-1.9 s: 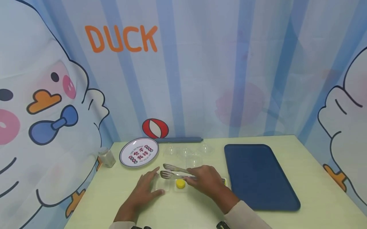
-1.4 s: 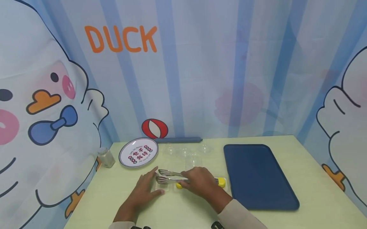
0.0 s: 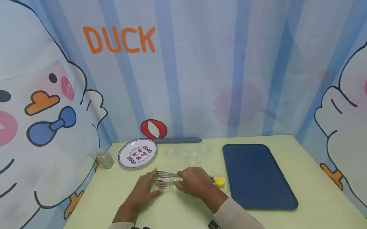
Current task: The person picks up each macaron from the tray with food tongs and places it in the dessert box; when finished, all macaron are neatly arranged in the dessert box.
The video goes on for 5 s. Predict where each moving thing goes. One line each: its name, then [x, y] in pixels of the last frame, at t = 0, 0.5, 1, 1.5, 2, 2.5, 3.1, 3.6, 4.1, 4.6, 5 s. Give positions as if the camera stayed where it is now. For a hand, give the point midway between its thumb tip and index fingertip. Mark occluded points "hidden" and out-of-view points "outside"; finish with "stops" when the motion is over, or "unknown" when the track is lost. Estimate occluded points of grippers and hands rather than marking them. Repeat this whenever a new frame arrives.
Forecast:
metal food tongs: [183, 180] [189, 177] [207, 173] [231, 172] [255, 174] [274, 176] [289, 178] [297, 178] [300, 180] [304, 183] [303, 183]
right hand: [179, 176] [183, 172] [199, 166] [221, 165] [243, 167] [261, 167] [276, 167] [284, 169] [287, 170] [291, 175] [289, 173]

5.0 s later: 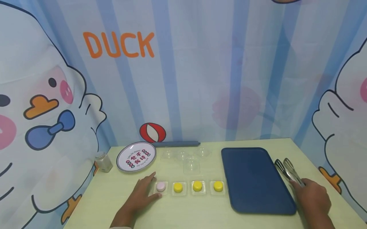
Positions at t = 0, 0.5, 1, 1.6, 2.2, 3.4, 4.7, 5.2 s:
left hand: [160, 177] [160, 177] [161, 178] [163, 175] [174, 169] [185, 151] [197, 150] [198, 150]
right hand: [288, 176] [290, 178] [289, 175] [268, 164] [245, 160] [216, 150] [206, 148] [206, 148]

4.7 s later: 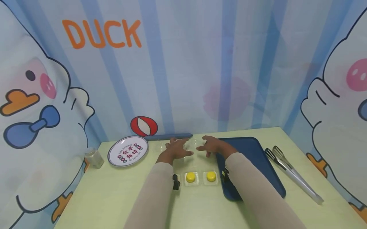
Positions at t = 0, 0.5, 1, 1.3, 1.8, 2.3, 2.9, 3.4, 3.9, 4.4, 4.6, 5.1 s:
clear plastic dome lid: [196, 144] [196, 144] [195, 144] [196, 142] [199, 143] [201, 148] [204, 156] [205, 160] [206, 165] [209, 172] [210, 174] [211, 175]
left hand: [190, 143] [191, 143] [192, 141] [191, 137] [191, 139] [194, 143] [197, 150] [196, 158] [199, 164] [202, 168] stops
right hand: [198, 140] [199, 140] [199, 139] [199, 138] [202, 139] [205, 145] [205, 154] [205, 156] [207, 159] [209, 167] [209, 168] [210, 170]

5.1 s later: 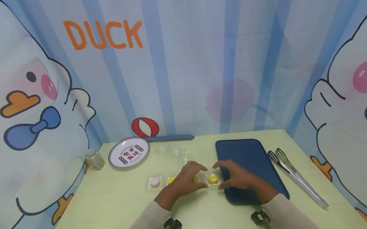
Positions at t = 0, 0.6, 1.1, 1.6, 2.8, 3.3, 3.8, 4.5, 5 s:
right hand: [212, 173] [212, 173] [212, 174] [212, 174] [212, 172] [211, 171] [207, 165] [199, 157] [193, 157]

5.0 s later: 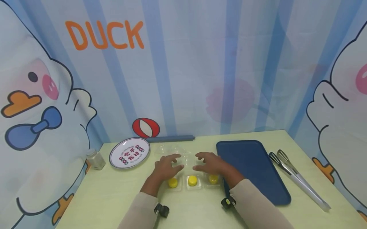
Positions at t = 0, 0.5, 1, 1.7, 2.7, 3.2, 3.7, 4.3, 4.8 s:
clear plastic dome lid: [188, 160] [188, 160] [188, 161] [189, 160] [190, 159] [190, 160] [191, 163] [192, 169] [193, 177]
left hand: [182, 158] [182, 157] [182, 155] [182, 154] [183, 154] [183, 157] [184, 159] [187, 165] [188, 172]
right hand: [193, 158] [191, 159] [192, 157] [195, 154] [195, 153] [196, 153] [195, 154] [195, 162] [196, 169]

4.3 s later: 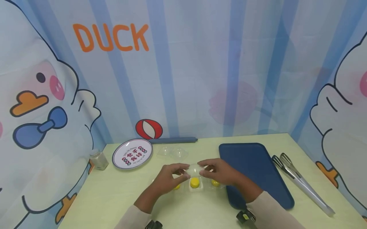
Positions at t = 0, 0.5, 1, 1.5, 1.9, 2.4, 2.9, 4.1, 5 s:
clear plastic dome lid: [194, 170] [195, 179] [195, 180] stops
left hand: [189, 167] [191, 173] [191, 176] [190, 177] [190, 177] [190, 177] [189, 173] [176, 155] [173, 149]
right hand: [197, 164] [199, 171] [199, 174] [198, 175] [199, 175] [198, 176] [198, 172] [191, 160] [185, 155]

